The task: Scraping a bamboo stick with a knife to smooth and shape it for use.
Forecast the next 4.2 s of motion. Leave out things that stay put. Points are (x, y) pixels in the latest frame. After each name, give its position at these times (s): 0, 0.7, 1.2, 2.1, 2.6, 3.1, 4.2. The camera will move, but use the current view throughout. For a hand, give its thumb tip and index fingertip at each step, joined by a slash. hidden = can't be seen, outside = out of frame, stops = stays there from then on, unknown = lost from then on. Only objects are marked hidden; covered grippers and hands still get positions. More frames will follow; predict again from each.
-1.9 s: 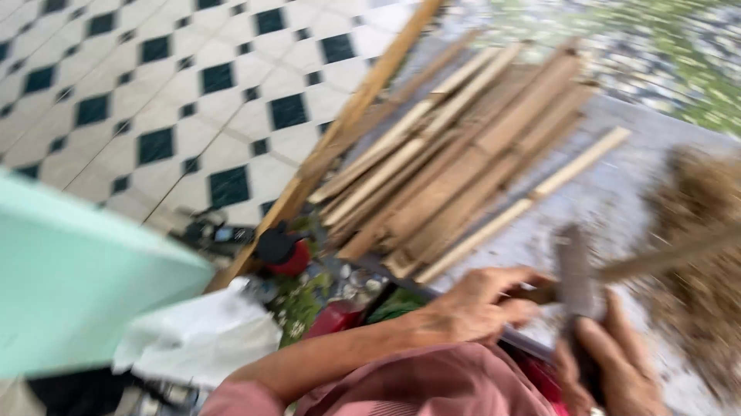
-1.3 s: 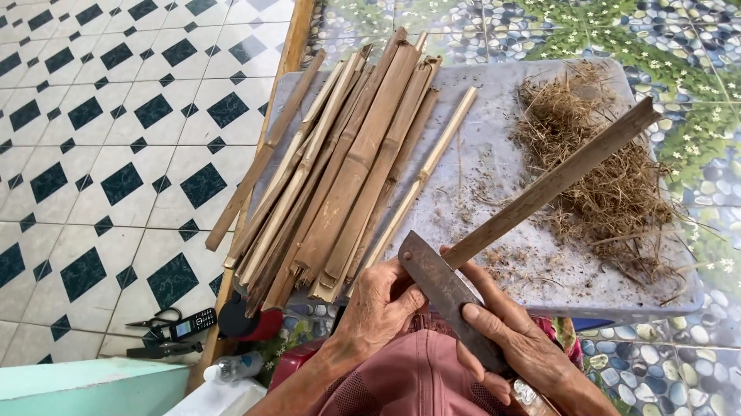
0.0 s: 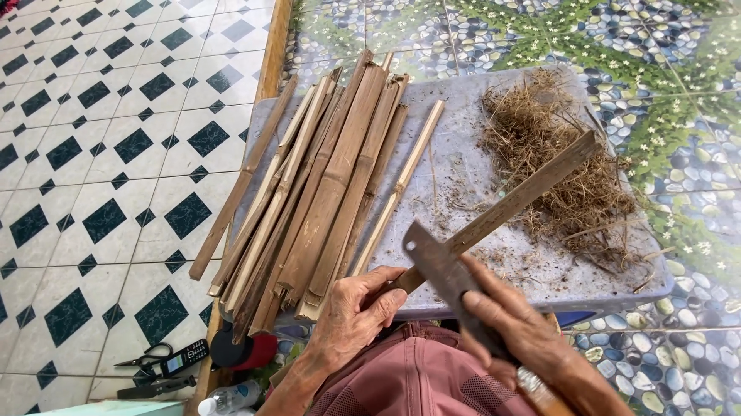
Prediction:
flat brown bamboo strip: (477, 230) (464, 236) (461, 243) (464, 253) (460, 253) (461, 258) (431, 273)
large knife with wooden handle: (475, 312) (487, 300) (498, 287) (491, 296) (505, 285) (504, 293) (533, 279)
left hand: (403, 296)/(411, 273) (404, 293)/(410, 274) (401, 294)/(410, 279) (403, 298)/(411, 280) (401, 297)/(410, 280) (400, 301)/(408, 281) (379, 313)/(382, 287)
right hand: (479, 296)/(472, 246) (481, 285)/(467, 238) (492, 278)/(477, 238) (498, 279)/(481, 245) (502, 275)/(495, 237) (514, 272)/(498, 240) (529, 266)/(521, 224)

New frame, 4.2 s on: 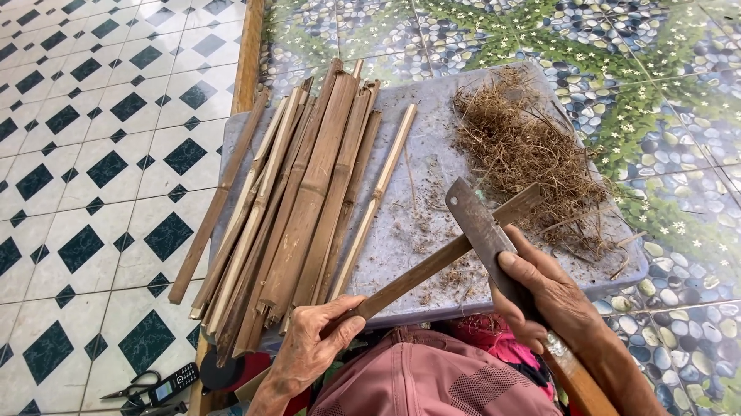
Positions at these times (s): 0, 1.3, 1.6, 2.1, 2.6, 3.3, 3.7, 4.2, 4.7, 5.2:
flat brown bamboo strip: (411, 278) (390, 291) (404, 260) (424, 259) (432, 266) (381, 275) (382, 284) (394, 279) stops
large knife with wooden handle: (509, 277) (579, 252) (473, 297) (439, 326) (454, 324) (456, 308) (465, 299) (448, 313) (472, 296) (465, 301)
left hand: (361, 324)/(363, 297) (345, 328)/(359, 313) (373, 301)/(370, 280) (389, 300)/(389, 285) (386, 310)/(386, 292) (364, 307)/(355, 285) (368, 311)/(358, 288) (375, 310)/(367, 287) stops
right hand: (504, 265)/(495, 224) (572, 230)/(555, 210) (472, 281)/(463, 249) (430, 311)/(409, 273) (445, 304)/(426, 270) (456, 294)/(439, 253) (456, 288)/(447, 248) (450, 295)/(439, 256) (470, 279)/(457, 242) (463, 285)/(453, 245)

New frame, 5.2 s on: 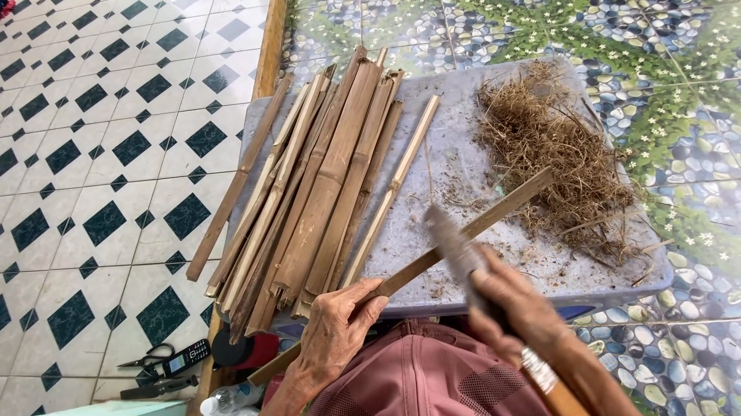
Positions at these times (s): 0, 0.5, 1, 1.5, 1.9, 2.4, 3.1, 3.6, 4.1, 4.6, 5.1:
flat brown bamboo strip: (409, 273) (390, 284) (396, 279) (415, 251) (416, 260) (417, 258) (420, 254) (430, 249) (430, 253) (399, 264) (426, 251)
large knife with wooden handle: (482, 295) (551, 259) (567, 250) (446, 320) (482, 296) (468, 305) (458, 313) (458, 315) (466, 310) (535, 257) (491, 278)
left hand: (386, 300)/(380, 275) (376, 306)/(372, 280) (375, 305)/(381, 304) (385, 285)/(400, 257) (376, 297)/(392, 268) (377, 300)/(391, 263) (379, 298)/(389, 262) (385, 298)/(390, 273) (384, 298)/(385, 272) (380, 295)/(384, 277) (396, 283)/(390, 267)
right hand: (481, 278)/(472, 238) (545, 244)/(534, 209) (569, 234)/(554, 197) (439, 306)/(422, 258) (474, 283)/(463, 236) (464, 291)/(452, 243) (458, 299)/(447, 252) (454, 303)/(440, 254) (459, 293)/(446, 250) (529, 239)/(520, 196) (480, 272)/(476, 222)

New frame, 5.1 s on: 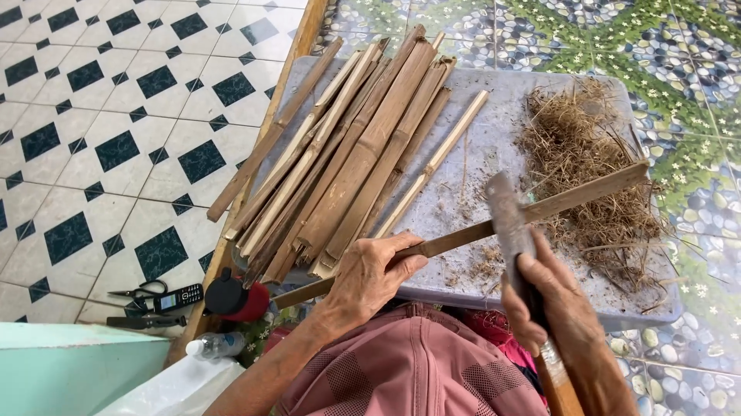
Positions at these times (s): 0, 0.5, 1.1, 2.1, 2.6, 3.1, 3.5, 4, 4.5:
flat brown bamboo strip: (463, 237) (469, 238) (471, 245) (454, 249) (447, 247) (444, 248) (448, 249) (443, 250) (455, 249)
large knife with wooden handle: (523, 275) (463, 300) (469, 305) (502, 291) (493, 290) (514, 282) (497, 291) (544, 274) (507, 287)
left hand: (427, 261)/(422, 246) (424, 255)/(413, 260) (424, 259)/(407, 277) (424, 266)/(414, 261) (418, 266)/(408, 256) (417, 265)/(408, 258) stops
right hand: (517, 266)/(517, 219) (454, 284)/(443, 288) (463, 290)/(442, 284) (498, 272)/(488, 279) (497, 268)/(488, 279) (518, 264)/(507, 267) (496, 272)/(488, 278) (540, 262)/(525, 265) (508, 276)/(496, 276)

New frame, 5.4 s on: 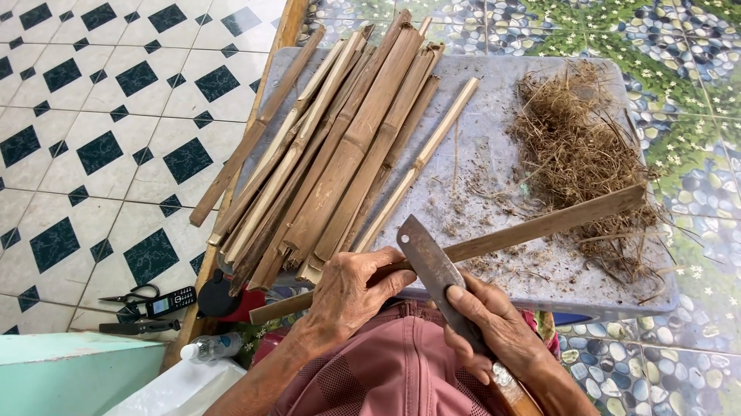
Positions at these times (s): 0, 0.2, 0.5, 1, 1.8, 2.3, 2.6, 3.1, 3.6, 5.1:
flat brown bamboo strip: (454, 253) (450, 256) (440, 256) (437, 251) (448, 253) (422, 246) (448, 248) (443, 248) (417, 244) (434, 250)
large knife with wooden handle: (455, 307) (460, 308) (481, 298) (508, 285) (494, 292) (573, 262) (457, 306) (470, 298) (532, 268) (513, 275)
left hand: (415, 274)/(416, 267) (416, 275)/(415, 268) (407, 274)/(404, 269) (404, 277)/(404, 278) (404, 278)/(407, 280) (394, 269)/(387, 256) (412, 270)/(402, 262) (410, 269)/(399, 252) (398, 259)/(387, 240) (410, 280)/(411, 251)
right hand: (451, 292)/(442, 303) (454, 293)/(437, 291) (482, 280)/(468, 289) (498, 275)/(487, 276) (486, 278)/(478, 287) (569, 249)/(552, 251) (455, 290)/(445, 294) (474, 281)/(463, 285) (530, 256)/(510, 246) (517, 262)/(518, 222)

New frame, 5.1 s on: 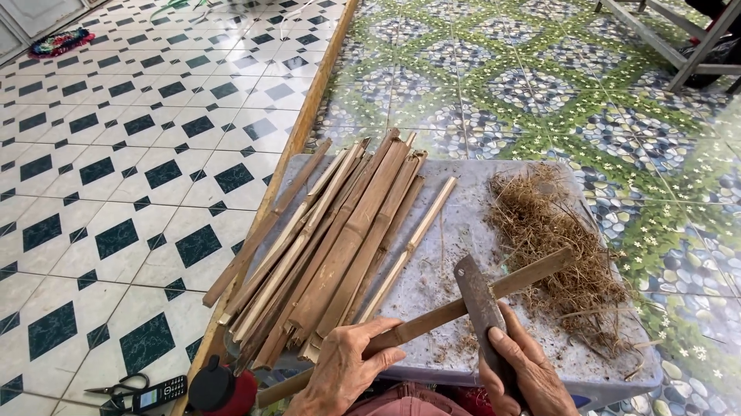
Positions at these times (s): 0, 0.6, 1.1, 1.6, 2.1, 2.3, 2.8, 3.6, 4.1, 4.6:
large knife with wooden handle: (494, 347) (471, 361) (444, 385) (450, 388) (461, 381) (487, 360) (508, 348) (479, 366) (517, 346) (542, 340)
right hand: (494, 333)/(495, 298) (471, 349)/(471, 311) (435, 371)/(429, 324) (441, 371)/(434, 326) (465, 366)/(466, 319) (483, 350)/(487, 304) (502, 342)/(498, 293) (476, 356)/(476, 304) (508, 338)/(504, 301) (537, 329)/(529, 291)

